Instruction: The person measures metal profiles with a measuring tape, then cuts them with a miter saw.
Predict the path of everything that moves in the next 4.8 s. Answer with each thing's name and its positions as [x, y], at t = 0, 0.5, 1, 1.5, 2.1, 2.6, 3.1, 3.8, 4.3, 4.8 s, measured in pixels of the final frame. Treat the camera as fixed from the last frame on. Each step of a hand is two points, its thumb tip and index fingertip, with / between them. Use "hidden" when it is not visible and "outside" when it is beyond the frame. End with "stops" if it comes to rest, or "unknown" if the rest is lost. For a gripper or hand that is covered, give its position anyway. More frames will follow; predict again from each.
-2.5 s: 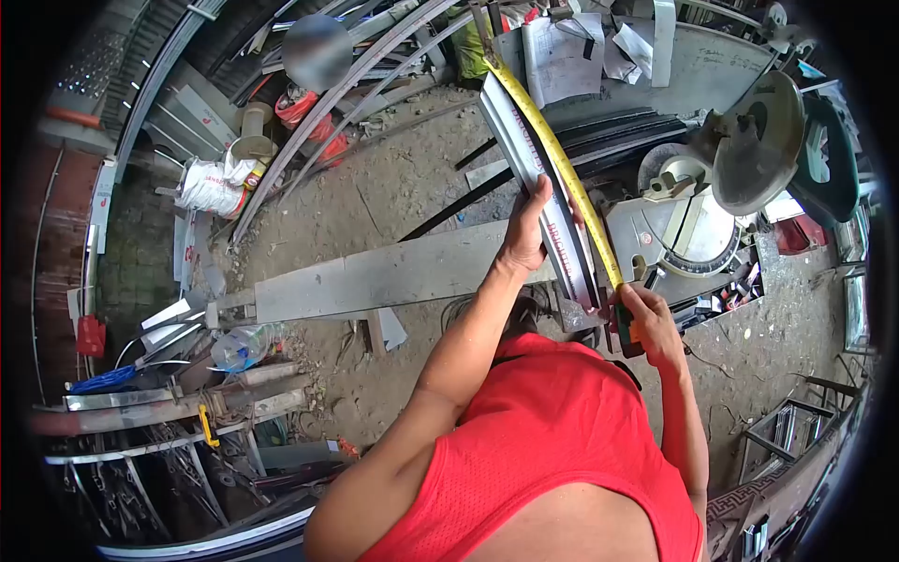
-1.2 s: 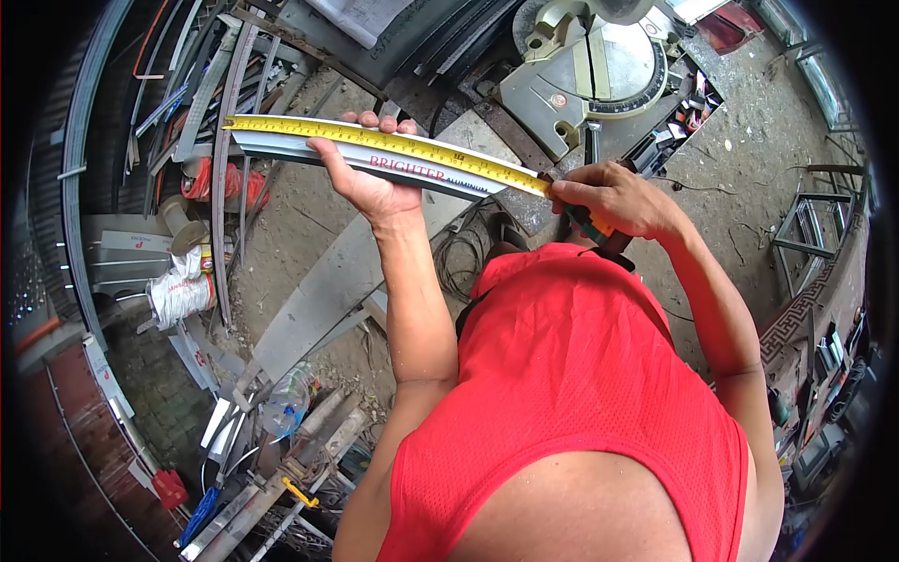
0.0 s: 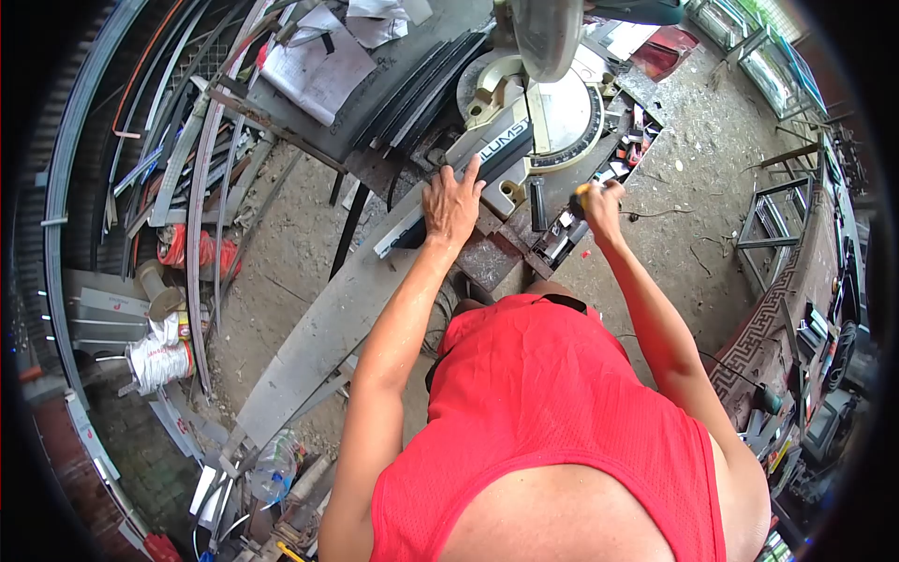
teal and yellow tape measure: [584, 200] [574, 183] stops
miter saw head with teal handle: [576, 21] [576, 21] [569, 37] [561, 53] [564, 53] [572, 60] stops
right hand: [593, 180]/[608, 183] [615, 135]/[633, 123] unknown

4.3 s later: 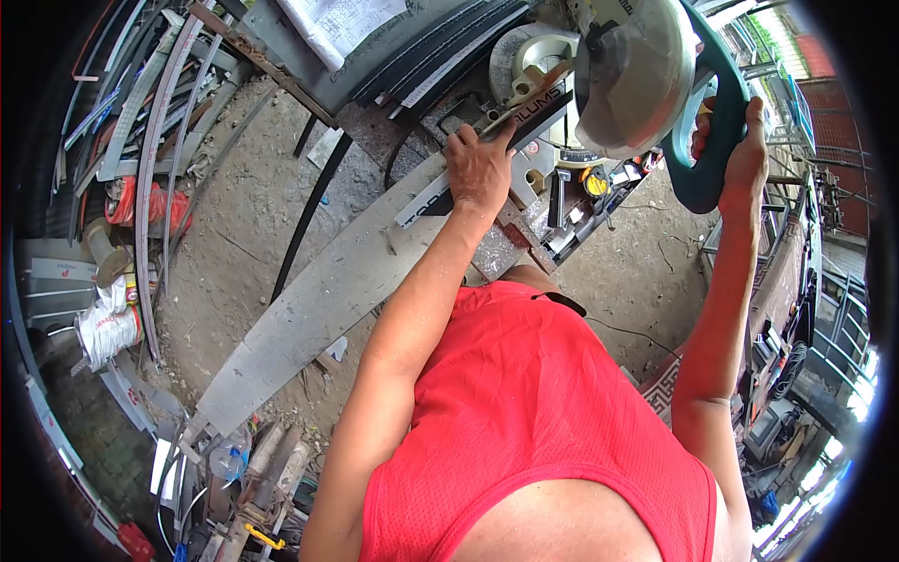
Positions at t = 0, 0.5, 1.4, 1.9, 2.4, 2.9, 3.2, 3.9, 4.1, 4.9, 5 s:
black aluminum profile with white label film: hidden [483, 157] [482, 158] [481, 150] [482, 215] [576, 255] [685, 266] [739, 196] [745, 198] [740, 244] [742, 243]
teal and yellow tape measure: [594, 183] [594, 183] [594, 183] [594, 183] [594, 183] [623, 222] [669, 305] [667, 350] [680, 344] [696, 343] [696, 346]
miter saw head with teal handle: [657, 84] [658, 84] [648, 90] [635, 89] [691, 24] stops
right hand: [751, 102]/[702, 101] [751, 103]/[701, 102] [735, 128]/[686, 120] [717, 151]/[671, 137] [691, 158]/[696, 149] [607, 238]/[619, 219] [661, 316]/[675, 288] [674, 333]/[663, 334] [690, 325]/[678, 325] [709, 315]/[693, 318] unknown

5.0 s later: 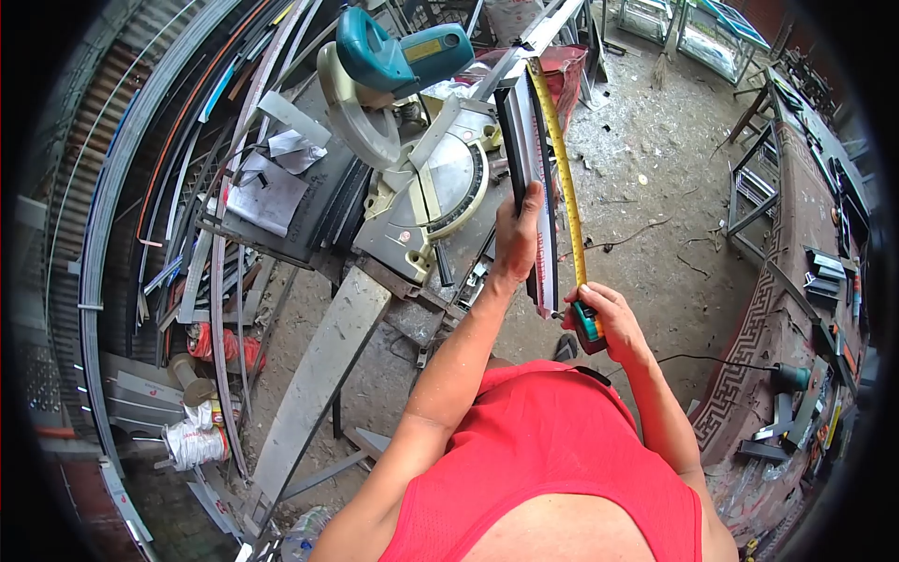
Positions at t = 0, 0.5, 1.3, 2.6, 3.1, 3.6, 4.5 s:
black aluminum profile with white label film: [530, 191] [517, 197] [520, 198] [378, 261] [368, 262] stops
teal and yellow tape measure: [595, 327] [620, 340] [644, 354] [487, 247] [467, 244] stops
miter saw head with teal handle: [377, 79] [377, 79] [377, 79] [377, 79] [377, 79] [390, 108] [407, 142]
left hand: [533, 183]/[554, 195] [482, 160]/[534, 174] [473, 156]/[534, 169] [396, 261]/[380, 239] [382, 257]/[374, 238] [384, 248]/[374, 233] [384, 247]/[376, 233]

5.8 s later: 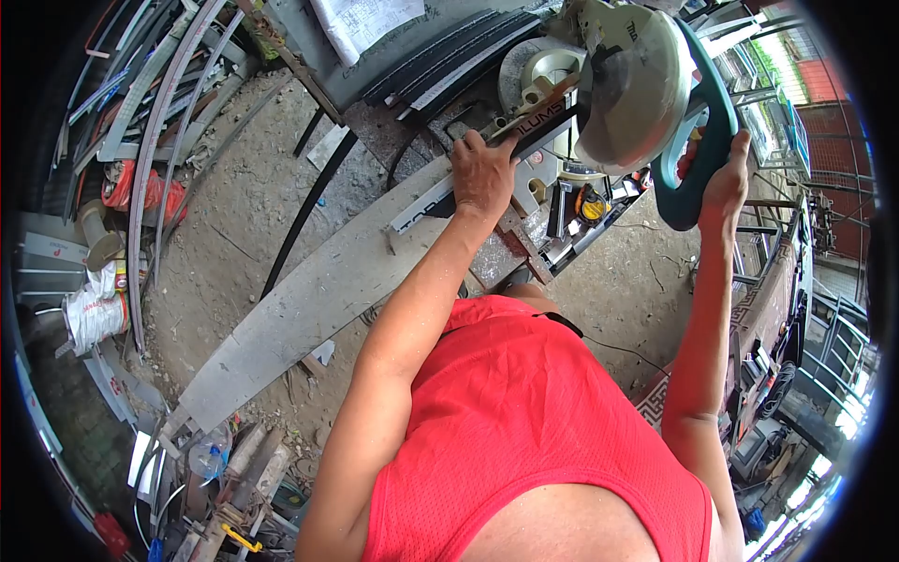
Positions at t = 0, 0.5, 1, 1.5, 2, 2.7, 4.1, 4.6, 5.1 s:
black aluminum profile with white label film: [483, 166] [484, 160] [479, 223] [654, 264] [713, 372] [759, 361] [741, 398] [762, 385] [762, 387]
teal and yellow tape measure: [591, 205] [591, 205] [596, 208] [641, 280] [696, 382] [671, 408] [696, 410] [692, 426] [693, 425]
miter saw head with teal handle: [650, 101] [652, 97] [702, 33] [702, 33] hidden hidden hidden hidden hidden
left hand: [514, 160]/[512, 136] [513, 162]/[512, 137] [497, 242]/[489, 235] [679, 311]/[676, 294] [717, 400]/[719, 388] [775, 379]/[765, 377] [765, 409]/[750, 413] [787, 395]/[770, 403] [788, 395]/[772, 404]
right hand: [742, 134]/[696, 129] [738, 136]/[694, 123] [623, 209]/[635, 193] [648, 305]/[660, 282] [702, 389]/[702, 382] [696, 410]/[691, 401] [718, 416]/[714, 405] [717, 428]/[708, 422] [718, 428]/[710, 421]

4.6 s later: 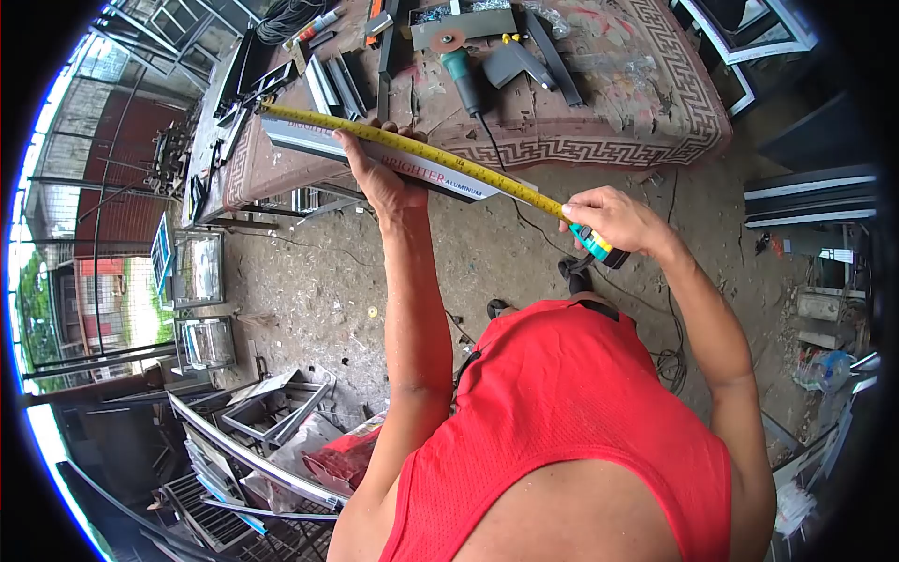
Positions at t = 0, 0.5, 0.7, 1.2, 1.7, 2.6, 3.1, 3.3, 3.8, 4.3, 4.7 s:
black aluminum profile with white label film: [386, 160] [387, 157] [378, 155] [433, 228] [370, 148] [352, 84] stops
teal and yellow tape measure: [600, 244] [598, 244] [591, 240] [592, 261] [593, 209] [518, 320] [549, 341] [547, 356] [578, 391] [580, 370] [578, 337]
white aluminum profile: [323, 87] [323, 87] [323, 87] [323, 87] [323, 87] [342, 78] outside [547, 80] [639, 209] [599, 195] [616, 305]
left hand: [331, 137]/[378, 122] [329, 136]/[377, 121] [333, 136]/[374, 124] [441, 207]/[435, 224] [375, 120]/[370, 129] [352, 81]/[335, 79] outside [533, 89]/[527, 71] [620, 214]/[624, 195] [588, 206]/[588, 184] [597, 318]/[613, 296]
right hand: [566, 211]/[572, 231] [565, 211]/[569, 231] [561, 210]/[564, 233] [576, 229]/[574, 245] [576, 185]/[578, 198] [526, 307]/[526, 305] [560, 314]/[549, 325] [562, 330]/[548, 339] [601, 379]/[590, 380] [608, 360]/[593, 359] [613, 324]/[619, 307]

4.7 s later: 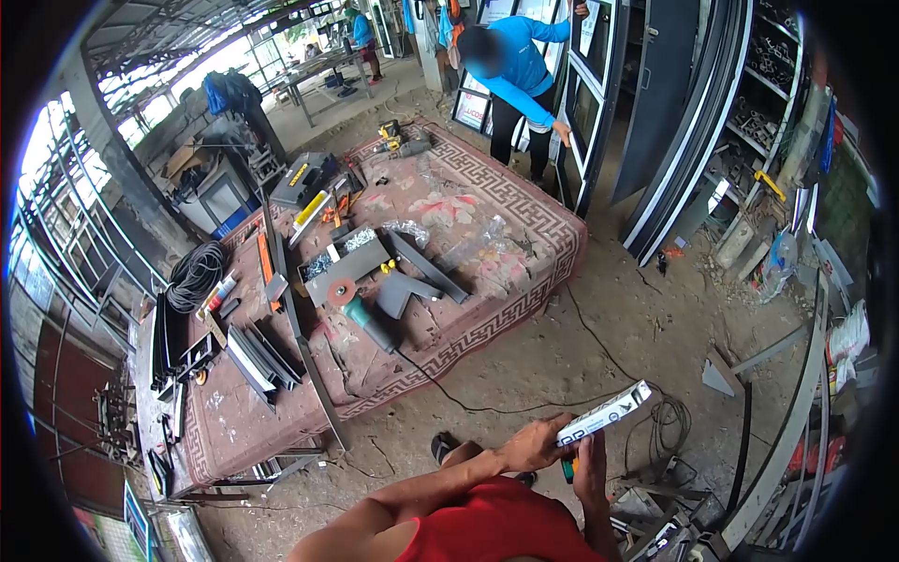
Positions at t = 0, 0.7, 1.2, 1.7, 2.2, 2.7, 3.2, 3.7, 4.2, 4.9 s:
teal and yellow tape measure: [572, 465] [555, 512] [510, 481] [501, 464] [511, 478] [539, 508] [599, 544] [609, 400] [543, 340] [539, 312]
white aluminum profile: [583, 424] [499, 351] [505, 350] [497, 380] [417, 271] [547, 441] [489, 442] [408, 370] [353, 313] [353, 320]
left hand: [574, 445]/[575, 423] [493, 370]/[505, 345] [502, 370]/[510, 351] [485, 398]/[493, 381] [417, 286]/[415, 283] [542, 466]/[541, 456] [477, 456]/[471, 443] [418, 379]/[407, 388] [367, 311]/[346, 315] [368, 312]/[346, 316]
right hand: [589, 437]/[586, 424] [553, 495]/[572, 482] [512, 461]/[506, 459] [511, 443]/[499, 446] [530, 458]/[522, 456] [580, 502]/[559, 485] [627, 542]/[614, 535] [622, 384]/[607, 387] [555, 326]/[540, 325] [547, 291]/[532, 297]

